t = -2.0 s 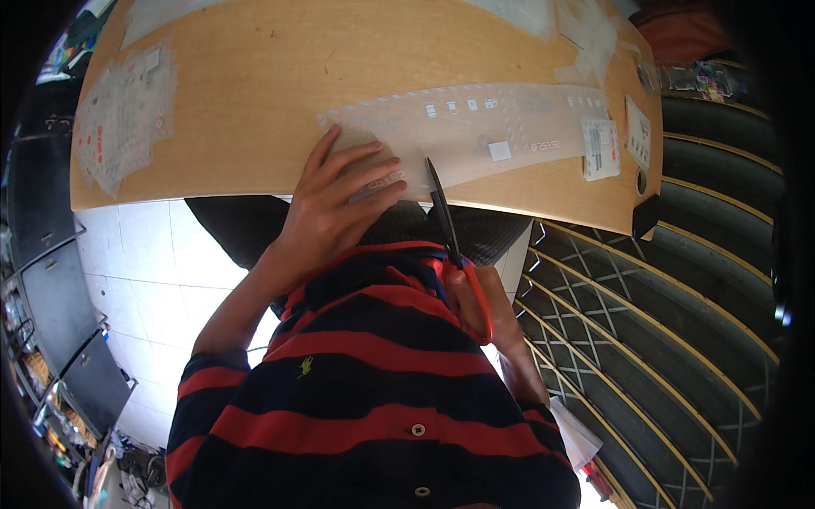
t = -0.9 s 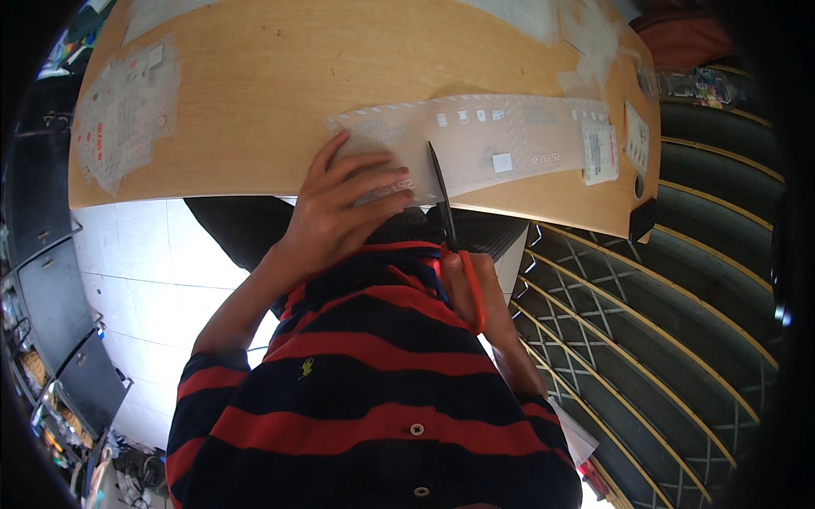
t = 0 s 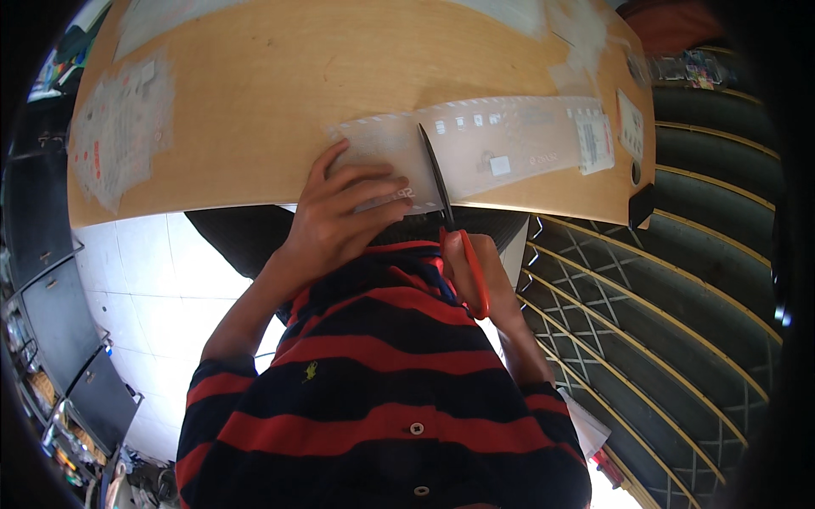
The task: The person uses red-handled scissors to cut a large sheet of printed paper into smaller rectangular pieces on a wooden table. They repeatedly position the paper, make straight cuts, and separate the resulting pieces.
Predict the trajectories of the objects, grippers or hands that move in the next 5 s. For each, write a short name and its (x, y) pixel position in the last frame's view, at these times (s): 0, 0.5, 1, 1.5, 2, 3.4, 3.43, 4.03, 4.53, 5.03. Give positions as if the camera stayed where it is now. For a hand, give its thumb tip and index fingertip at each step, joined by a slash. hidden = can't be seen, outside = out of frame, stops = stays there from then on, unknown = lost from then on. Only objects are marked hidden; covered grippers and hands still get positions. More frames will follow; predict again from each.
red-handled scissors: (451, 228) (448, 214) (439, 208) (469, 250) (516, 281) (478, 254) (478, 253) (474, 245) (470, 236) (467, 229)
translucent printed strip: (471, 149) (471, 149) (515, 138) (515, 138) (502, 126) (463, 142) (463, 141) (461, 149) (462, 155) (464, 163)
translucent printed rectangular piece: hidden hidden (349, 164) (126, 120) stops
left hand: (391, 214)/(403, 207) (386, 216)/(401, 210) (330, 193)/(334, 177) (114, 111)/(91, 103) (437, 209)/(462, 184) (376, 203)/(400, 197) (376, 203)/(399, 197) (381, 210)/(399, 204) (377, 220)/(399, 214) (376, 228)/(395, 219)
right hand: (442, 232)/(456, 272) (439, 216)/(456, 268) (434, 215)/(444, 254) (470, 276)/(465, 291) (530, 311)/(497, 314) (477, 266)/(462, 294) (477, 267)/(461, 294) (473, 253)/(465, 292) (469, 238)/(461, 278) (465, 231)/(461, 279)

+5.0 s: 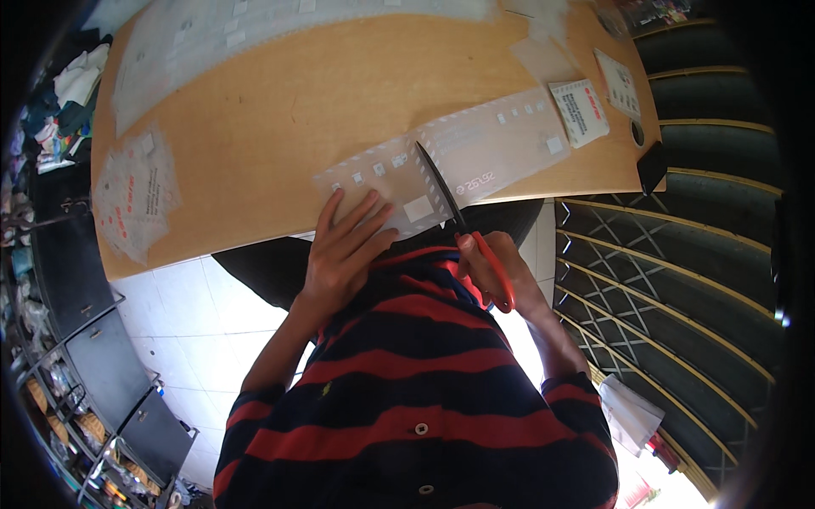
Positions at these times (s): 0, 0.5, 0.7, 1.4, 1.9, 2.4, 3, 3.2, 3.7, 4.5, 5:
red-handled scissors: (462, 229) (456, 219) (452, 212) (440, 243) (517, 259) (500, 270) (487, 252) (485, 252) (484, 246) (474, 236) (470, 231)
translucent printed strip: (443, 165) (444, 171) (495, 145) (495, 145) (491, 141) (433, 139) (431, 152) (431, 153) (433, 155) (436, 164) (436, 162)
translucent printed rectangular piece: hidden hidden (379, 201) (130, 199) (141, 193) stops
left hand: (373, 245)/(388, 233) (374, 251)/(386, 241) (374, 254)/(386, 244) (91, 228)/(91, 220) (416, 198)/(422, 148) (388, 206)/(410, 189) (387, 214)/(414, 201) (390, 216)/(414, 202) (395, 216)/(414, 208) (403, 222)/(418, 215) (406, 224)/(419, 218)
right hand: (456, 232)/(470, 280) (452, 219)/(459, 271) (453, 213)/(455, 263) (448, 251)/(454, 293) (540, 279)/(491, 289) (511, 283)/(485, 307) (482, 258)/(489, 298) (480, 260)/(482, 294) (483, 252)/(482, 290) (464, 248)/(476, 273) (458, 243)/(473, 271)

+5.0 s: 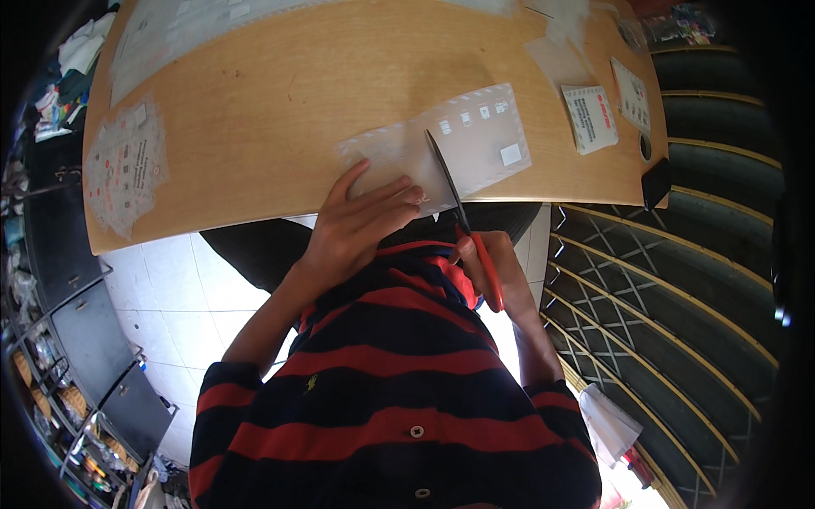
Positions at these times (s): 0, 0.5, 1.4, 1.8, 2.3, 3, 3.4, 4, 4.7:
red-handled scissors: (465, 228) (463, 226) (460, 208) (453, 226) (473, 245) (512, 241) (472, 188) (471, 145) (469, 144)
translucent printed strip: (437, 154) (436, 159) (484, 152) (484, 152) (484, 152) (409, 142) (131, 163) (87, 207) (87, 207)
translucent printed rectangular piece: hidden hidden (397, 194) (161, 160) (122, 161) (122, 161) hidden hidden hidden
left hand: (399, 216)/(413, 210) (402, 222)/(410, 219) (391, 235)/(405, 233) (119, 175)/(124, 156) (133, 148)/(110, 137) (320, 150)/(334, 131) (103, 185)/(95, 176) unknown
right hand: (451, 240)/(464, 269) (448, 234)/(462, 267) (444, 214)/(459, 257) (453, 242)/(448, 264) (475, 275)/(450, 272) (521, 277)/(473, 270) (452, 218)/(483, 199) (453, 170)/(497, 164) (449, 170)/(491, 168)

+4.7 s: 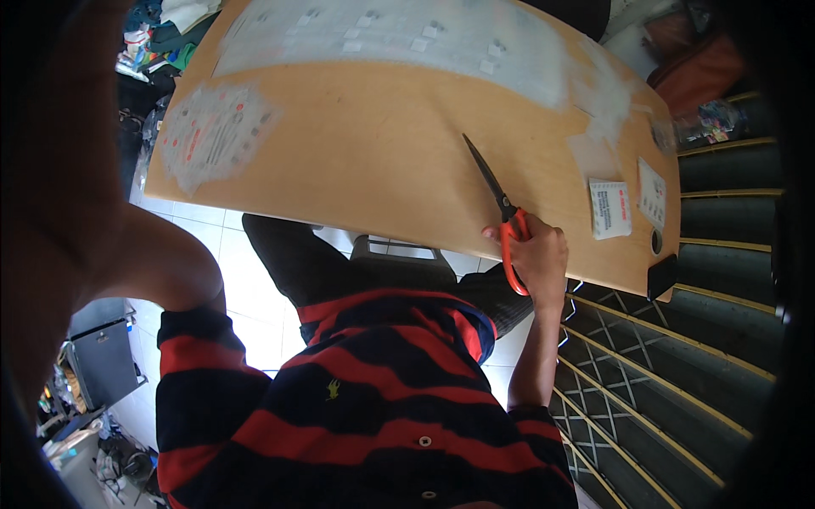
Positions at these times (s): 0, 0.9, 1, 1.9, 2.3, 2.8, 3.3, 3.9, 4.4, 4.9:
red-handled scissors: (507, 211) (497, 182) stops
right hand: (485, 231)/(519, 237) (500, 201)/(510, 201) (515, 197)/(525, 194) (567, 86)/(569, 69) (585, 80)/(589, 68) (556, 67)/(565, 51) (484, 95)/(494, 57) (484, 88)/(492, 61) (483, 85)/(494, 61) (489, 78)/(494, 63)

